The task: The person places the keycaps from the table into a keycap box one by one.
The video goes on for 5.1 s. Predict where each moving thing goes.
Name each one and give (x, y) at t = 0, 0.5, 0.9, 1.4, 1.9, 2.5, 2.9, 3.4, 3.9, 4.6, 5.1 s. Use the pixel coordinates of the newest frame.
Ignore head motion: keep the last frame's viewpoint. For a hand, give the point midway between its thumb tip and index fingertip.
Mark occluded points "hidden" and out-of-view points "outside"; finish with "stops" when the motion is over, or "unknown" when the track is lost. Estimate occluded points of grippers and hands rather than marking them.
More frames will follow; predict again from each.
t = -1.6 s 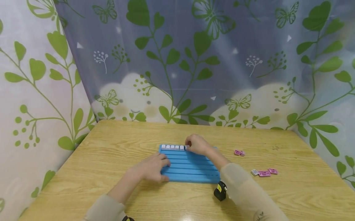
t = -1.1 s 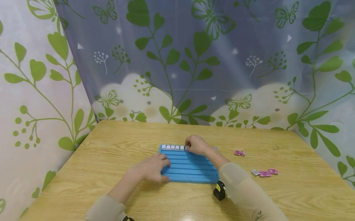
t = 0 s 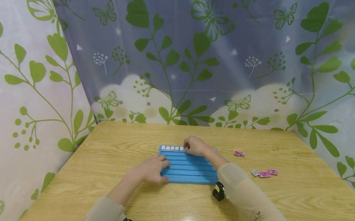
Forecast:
white square keycap: (255, 173) (255, 173) (255, 173) (255, 173) (255, 173) (255, 173) (255, 173) (255, 173) (255, 173) (253, 170) (245, 154)
right hand: (184, 148) (192, 145) (199, 146) (191, 145) (186, 147) (184, 147) (185, 144) (212, 143) (239, 155) (247, 167) (239, 152)

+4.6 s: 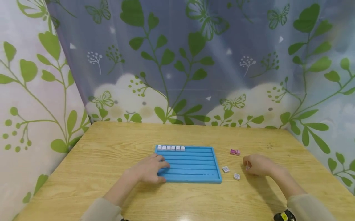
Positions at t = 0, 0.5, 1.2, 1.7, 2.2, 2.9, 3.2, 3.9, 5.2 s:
white square keycap: (248, 168) (240, 152) (223, 145) (214, 145) (207, 146) (195, 149) (194, 148) (194, 145) (189, 146)
right hand: (242, 165) (235, 151) (219, 143) (210, 144) (203, 144) (193, 147) (191, 146) (189, 143) (188, 146)

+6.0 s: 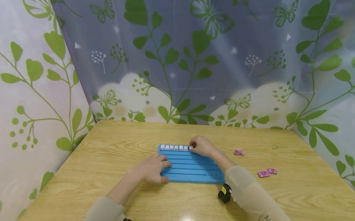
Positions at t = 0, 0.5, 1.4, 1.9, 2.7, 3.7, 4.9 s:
white square keycap: (229, 170) (229, 170) (229, 170) (229, 170) (229, 170) (229, 168) (230, 158)
right hand: (189, 146) (188, 146) (189, 147) (191, 146) (216, 149) (223, 166) (226, 156)

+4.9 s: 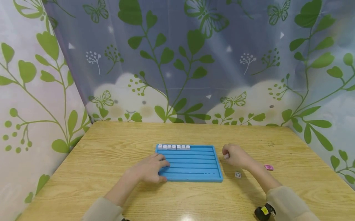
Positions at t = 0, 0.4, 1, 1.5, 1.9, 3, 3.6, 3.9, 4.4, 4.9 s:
white square keycap: (226, 156) (221, 152) (212, 148) (207, 146) (203, 145) (193, 146) stops
right hand: (223, 154) (218, 149) (209, 146) (204, 145) (200, 143) (191, 145) stops

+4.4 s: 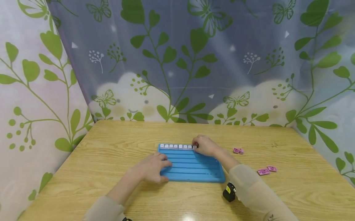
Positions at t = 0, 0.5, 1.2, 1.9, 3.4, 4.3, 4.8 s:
right hand: (193, 146) (192, 146) (192, 145) (192, 145) (192, 145) (222, 141) (245, 150)

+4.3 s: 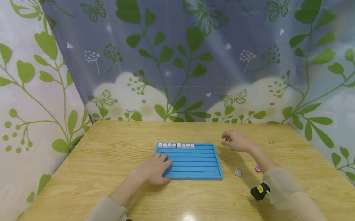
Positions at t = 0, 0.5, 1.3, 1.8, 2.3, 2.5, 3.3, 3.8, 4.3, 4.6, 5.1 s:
long pink keycap: (258, 169) (258, 169) (258, 169) (261, 168) (255, 160) (252, 156) (231, 151) (219, 146) (216, 145) (211, 143) (202, 145)
right hand: (220, 139) (243, 148) (260, 162) (257, 166) (249, 159) (245, 154) (227, 147) (215, 142) (211, 144) (206, 142) (200, 143)

